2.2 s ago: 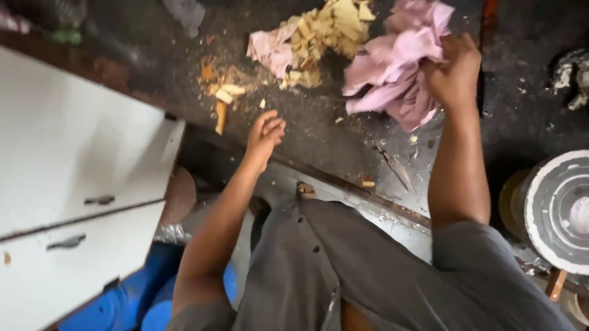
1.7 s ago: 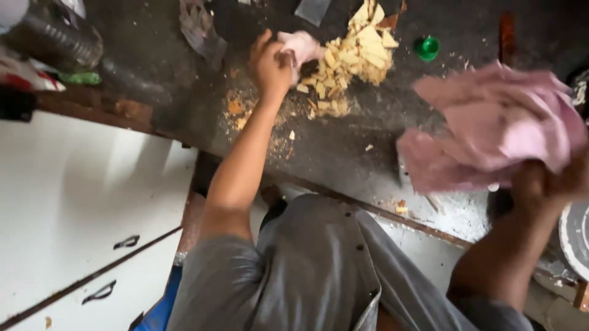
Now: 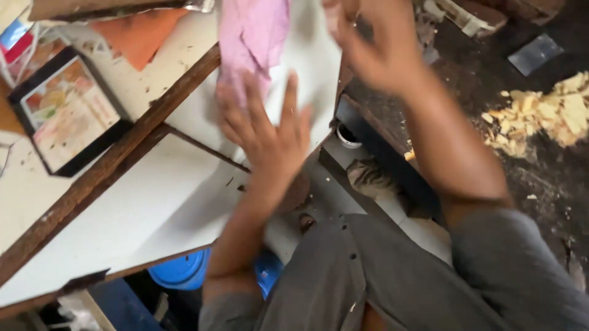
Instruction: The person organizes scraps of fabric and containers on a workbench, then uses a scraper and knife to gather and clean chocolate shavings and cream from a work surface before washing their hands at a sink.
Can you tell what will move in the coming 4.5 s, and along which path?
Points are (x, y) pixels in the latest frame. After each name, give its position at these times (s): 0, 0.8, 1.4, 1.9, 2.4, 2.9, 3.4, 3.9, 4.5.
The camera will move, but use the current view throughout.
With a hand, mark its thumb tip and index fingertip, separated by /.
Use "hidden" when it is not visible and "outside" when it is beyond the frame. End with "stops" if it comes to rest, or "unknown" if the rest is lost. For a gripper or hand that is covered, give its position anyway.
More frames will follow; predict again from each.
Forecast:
left hand: (307, 108)/(289, 75) (553, 245)/outside (579, 254)/outside (555, 270)/(575, 278) outside outside outside outside outside
right hand: (342, 57)/(343, 49) (577, 204)/(543, 177) (565, 288)/outside outside outside outside outside outside outside

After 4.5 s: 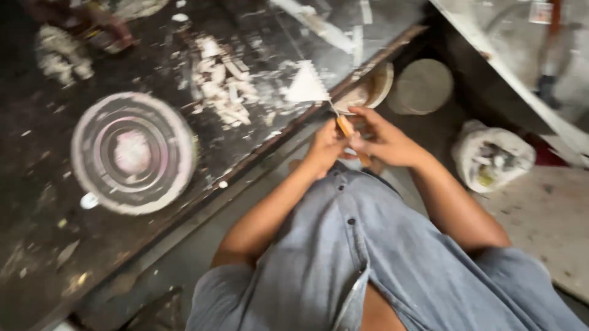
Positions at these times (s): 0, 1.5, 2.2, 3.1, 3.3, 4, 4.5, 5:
long knife with wooden handle: (331, 106) outside hidden hidden hidden hidden hidden hidden
brown chocolate syrup bottle: (97, 23) (97, 23) (1, 84) outside outside outside outside outside
white bottle cap: (89, 200) (89, 200) (89, 200) (58, 309) outside outside outside outside
left hand: (354, 136)/(353, 124) (174, 139)/(153, 135) (161, 175)/(110, 199) outside outside outside outside outside
right hand: (359, 136)/(357, 110) (189, 58)/(178, 32) (30, 94)/(32, 81) (66, 319)/(50, 322) outside outside outside outside

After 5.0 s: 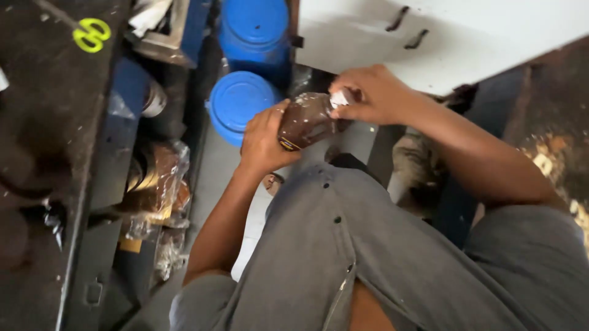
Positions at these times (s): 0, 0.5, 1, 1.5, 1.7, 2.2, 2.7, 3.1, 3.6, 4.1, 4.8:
brown chocolate syrup bottle: (306, 120) (315, 100) (353, 87) (507, 25) (483, 33) (511, 27) (529, 28) (529, 28) hidden hidden hidden
white bottle cap: (341, 98) (319, 73) (353, 62) outside (494, 8) hidden hidden hidden hidden hidden hidden
white cabinet door: (488, 41) (513, 14) (493, 40) (587, 125) (587, 125) (587, 125) (587, 125) outside (524, 28) (494, 3) (494, 3)
pile of yellow cake scraps: (566, 188) (566, 188) (566, 188) (566, 188) (566, 188) (566, 188) (566, 188) (566, 188) (566, 188) (566, 188) (580, 253)
left hand: (296, 153)/(287, 101) (323, 135)/(294, 96) (352, 125)/(330, 82) (468, 77)/(466, 14) (466, 68)/(458, 29) (498, 45)/(495, 20) (458, 107)/(471, 89) (421, 142)/(443, 126) (419, 173)/(424, 144) (500, 305)/(515, 302) (587, 239)/outside
right hand: (334, 117)/(333, 92) (403, 47)/(415, 43) (412, 93)/(430, 73) (523, 153)/(577, 175) (549, 147)/outside (538, 137)/outside (583, 171)/outside (532, 191)/outside (511, 296)/outside outside (537, 278)/(555, 288)

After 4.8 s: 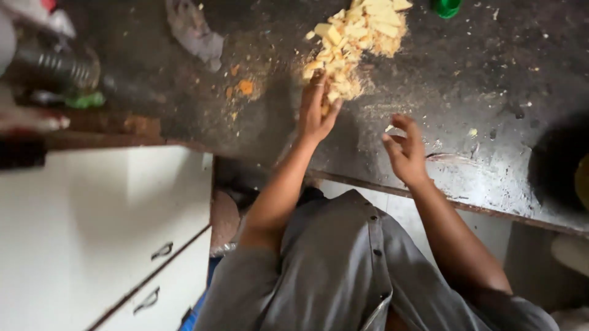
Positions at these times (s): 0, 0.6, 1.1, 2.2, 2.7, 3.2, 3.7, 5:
pile of yellow cake scraps: (357, 44) (362, 45) (362, 47) (356, 63) (375, 60) (385, 43) stops
grey rag: (195, 33) (195, 33) (198, 28) (294, 42) (282, 114) (396, 107) stops
small plastic piping cone: (451, 159) (451, 159) (451, 159) (451, 159) (451, 159) (457, 219) (463, 272) hidden
left hand: (334, 98)/(320, 72) (304, 84)/(280, 69) (209, 38)/(191, 12) (191, 87)/(171, 71) (249, 82)/(237, 61) (352, 135)/(356, 107) (486, 235)/(504, 222) outside
right hand: (385, 139)/(395, 118) (356, 80)/(375, 43) (354, 42)/(360, 35) (297, 66)/(295, 41) (291, 141)/(284, 118) (430, 159)/(439, 149) (461, 271)/(462, 273) outside

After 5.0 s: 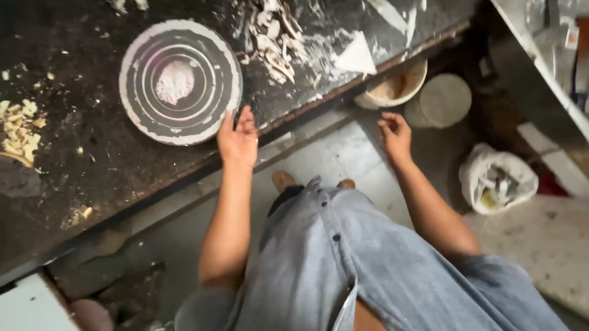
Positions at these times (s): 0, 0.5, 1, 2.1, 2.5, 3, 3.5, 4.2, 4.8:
white triangular serrated scraper: (356, 56) (354, 55) (306, 47) (274, 106) (239, 112) (214, 113) (178, 134) stops
flat steel knife blade: (388, 13) (388, 13) (388, 13) (272, 106) (273, 74) (269, 50) outside outside outside
round metal cake turntable: (180, 82) (180, 82) (180, 82) (180, 82) (180, 82) (180, 82) (180, 82) (180, 82) (133, 52)
left hand: (228, 112)/(245, 110) (199, 99)/(209, 92) (288, 90)/(291, 86) (270, 118)/(270, 120) (233, 127)/(234, 124) (254, 120)/(239, 108) (245, 117)/(224, 107) (230, 92)/(205, 86) (193, 88)/(200, 93)
right hand: (379, 123)/(382, 116) (354, 73)/(372, 68) (305, 71)/(309, 66) (310, 117)/(287, 103) (303, 97)/(288, 80) (295, 81)/(290, 67) (399, 17)/(394, 7) (423, 14)/(427, 8) outside

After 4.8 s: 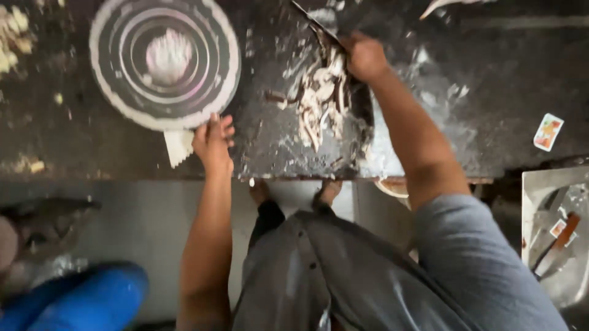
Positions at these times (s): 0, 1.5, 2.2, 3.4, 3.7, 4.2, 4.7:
flat steel knife blade: (318, 24) (344, 111) (319, 92) (291, 110) (278, 106) (292, 116) (255, 173)
pile of chocolate shavings and cream: (322, 94) (309, 129) (289, 140) (306, 160) stops
round metal cake turntable: (166, 58) (143, 47) (141, 53) stops
left hand: (213, 114)/(219, 116) (215, 100)/(193, 72) (318, 167)/(310, 157) (289, 137)/(293, 146) (285, 140)/(285, 150) (282, 152)/(283, 159) (227, 214)/(231, 218)
right hand: (347, 57)/(338, 43) (365, 137)/(361, 124) (325, 108)/(322, 101) (294, 134)/(293, 137) (288, 128)/(294, 134) (293, 112)/(298, 118) (316, 83)/(317, 94)

